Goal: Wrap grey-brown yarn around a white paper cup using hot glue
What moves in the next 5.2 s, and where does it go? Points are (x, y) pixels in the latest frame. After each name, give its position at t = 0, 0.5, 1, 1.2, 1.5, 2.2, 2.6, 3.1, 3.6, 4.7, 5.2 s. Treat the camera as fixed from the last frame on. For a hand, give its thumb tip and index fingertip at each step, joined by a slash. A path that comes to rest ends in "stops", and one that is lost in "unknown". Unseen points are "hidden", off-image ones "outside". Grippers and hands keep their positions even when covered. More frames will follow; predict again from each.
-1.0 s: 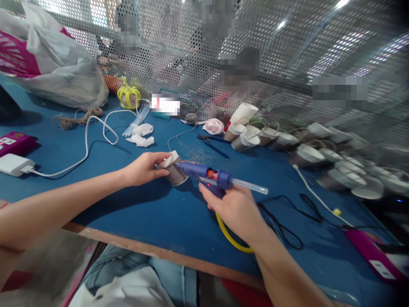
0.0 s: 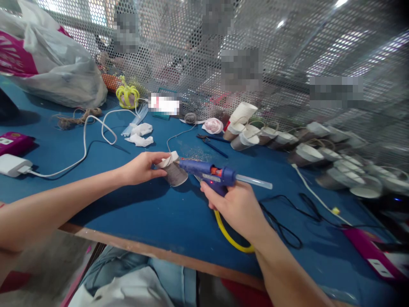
left hand: (168, 174)/(175, 160) (168, 174)/(175, 160) (171, 176)/(175, 167) (171, 176)/(175, 167) (171, 176)/(174, 169) stops

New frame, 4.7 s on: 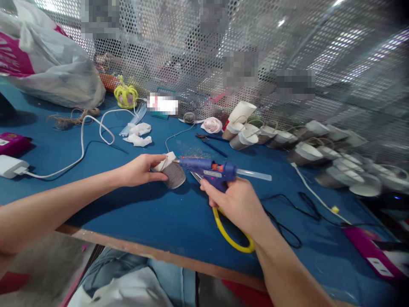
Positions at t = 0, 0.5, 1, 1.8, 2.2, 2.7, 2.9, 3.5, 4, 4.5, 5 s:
blue hot glue gun: (215, 171) (210, 177) (196, 184) (202, 180) (213, 172) (213, 167) (214, 166) (214, 173) (200, 179) (223, 154) (219, 159)
left hand: (169, 179)/(172, 171) (170, 178)/(171, 172) (170, 177)/(166, 174) (170, 179)/(170, 172) (169, 179)/(172, 170) (170, 179)/(173, 170) (170, 179)/(174, 170) (170, 179)/(174, 170) (170, 179)/(168, 174) (170, 181)/(173, 169) (168, 188)/(180, 174)
right hand: (202, 180)/(204, 188) (200, 185)/(200, 191) (196, 190)/(192, 190) (199, 187)/(196, 189) (203, 180)/(207, 189) (204, 176)/(207, 187) (204, 176)/(206, 185) (202, 181)/(205, 189) (195, 188)/(198, 198) (217, 157)/(220, 165) (201, 151)/(204, 154)

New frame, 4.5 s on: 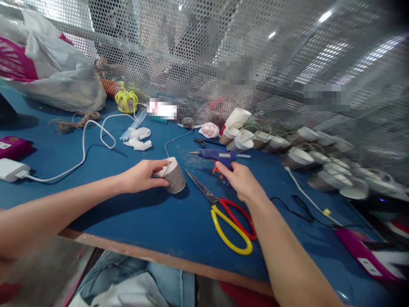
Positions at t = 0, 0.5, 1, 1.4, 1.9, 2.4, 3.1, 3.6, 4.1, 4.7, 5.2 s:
yarn-wrapped white paper cup: (173, 176) (175, 181) (175, 179) (175, 188) (177, 189) (179, 191) (182, 190) (178, 190) (179, 188) (179, 190) (177, 184)
grey-brown yarn strand: (166, 145) (166, 145) (172, 154) (191, 163) (187, 168) (185, 169) (182, 162) (181, 164) (183, 164) (178, 162) (180, 162)
left hand: (170, 184)/(173, 172) (169, 191)/(180, 177) (170, 188)/(177, 177) (175, 190)/(176, 183) (175, 191)/(177, 184) (175, 193)/(178, 185) (175, 195)/(178, 186) (185, 195)/(176, 193) (179, 189)/(173, 191) (178, 193)/(175, 193) (178, 188)/(175, 190)
right hand: (215, 162)/(218, 169) (199, 156)/(202, 158) (180, 159)/(180, 163) (199, 161)/(199, 163) (198, 163)/(200, 166) (192, 167)/(193, 170) (192, 166)/(190, 173) (187, 171)/(188, 176) (192, 170)/(193, 173) (188, 173)/(185, 173) (186, 175)/(185, 177)

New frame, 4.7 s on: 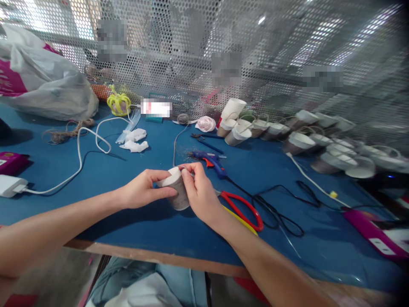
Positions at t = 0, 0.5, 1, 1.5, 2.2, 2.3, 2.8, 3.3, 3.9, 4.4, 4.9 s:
yarn-wrapped white paper cup: (177, 188) (175, 183) (173, 181) (182, 189) (177, 181) (177, 181) (177, 179) (174, 176) stops
blue hot glue gun: (211, 159) (211, 159) (211, 159) (210, 159) (209, 159) (210, 158) (223, 162) (217, 177) (216, 180) (215, 183) (211, 184)
grey-brown yarn strand: (174, 160) (175, 160) (174, 159) (169, 155) (172, 143) stops
left hand: (176, 192)/(174, 192) (176, 187)/(173, 189) (174, 183)/(171, 189) (176, 188)/(170, 194) (171, 180)/(168, 187) (171, 180)/(167, 187) (172, 176)/(170, 184) (171, 173)/(169, 181) (172, 178)/(169, 181) (170, 182)/(174, 179) (172, 181)/(176, 174)
right hand: (184, 170)/(182, 171) (183, 173)/(182, 175) (180, 175)/(179, 176) (165, 154)/(166, 155) (214, 168)/(219, 167) (213, 167)/(216, 164) (207, 172)/(206, 173) (202, 186)/(209, 199) (204, 188)/(203, 194) (203, 190)/(202, 194) (202, 186)/(199, 191)

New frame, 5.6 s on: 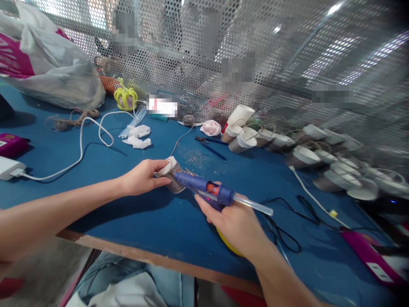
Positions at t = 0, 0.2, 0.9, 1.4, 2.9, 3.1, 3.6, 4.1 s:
blue hot glue gun: (211, 190) (214, 188) (212, 190) (218, 186) (222, 183) (223, 182) (222, 179) (221, 183)
right hand: (205, 191)/(198, 195) (205, 191)/(197, 194) (205, 190)/(198, 195) (206, 190)/(201, 194) (205, 190)/(209, 201) (205, 188)/(209, 200) (206, 186)/(210, 199) (204, 190)/(211, 205)

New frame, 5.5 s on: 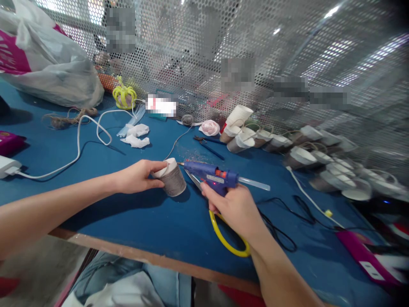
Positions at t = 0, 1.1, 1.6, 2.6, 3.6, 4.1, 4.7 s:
yarn-wrapped white paper cup: (173, 178) (171, 176) (172, 177) (174, 184) (173, 188) (177, 189) (180, 190)
blue hot glue gun: (217, 177) (205, 192) (218, 177) (215, 161) stops
grey-brown yarn strand: (176, 142) (176, 142) (176, 142) (177, 148) (195, 159) (194, 159) (190, 156)
left hand: (165, 185)/(172, 177) (166, 183)/(170, 177) (166, 184)/(173, 175) (163, 190)/(181, 184) (168, 189)/(177, 180) (169, 192)/(180, 179) (168, 194)/(181, 178)
right hand: (202, 183)/(207, 199) (197, 195)/(191, 199) (203, 183)/(206, 196) (176, 160)/(177, 172) (196, 162)/(194, 167) (190, 165)/(190, 170) (190, 164)/(188, 174)

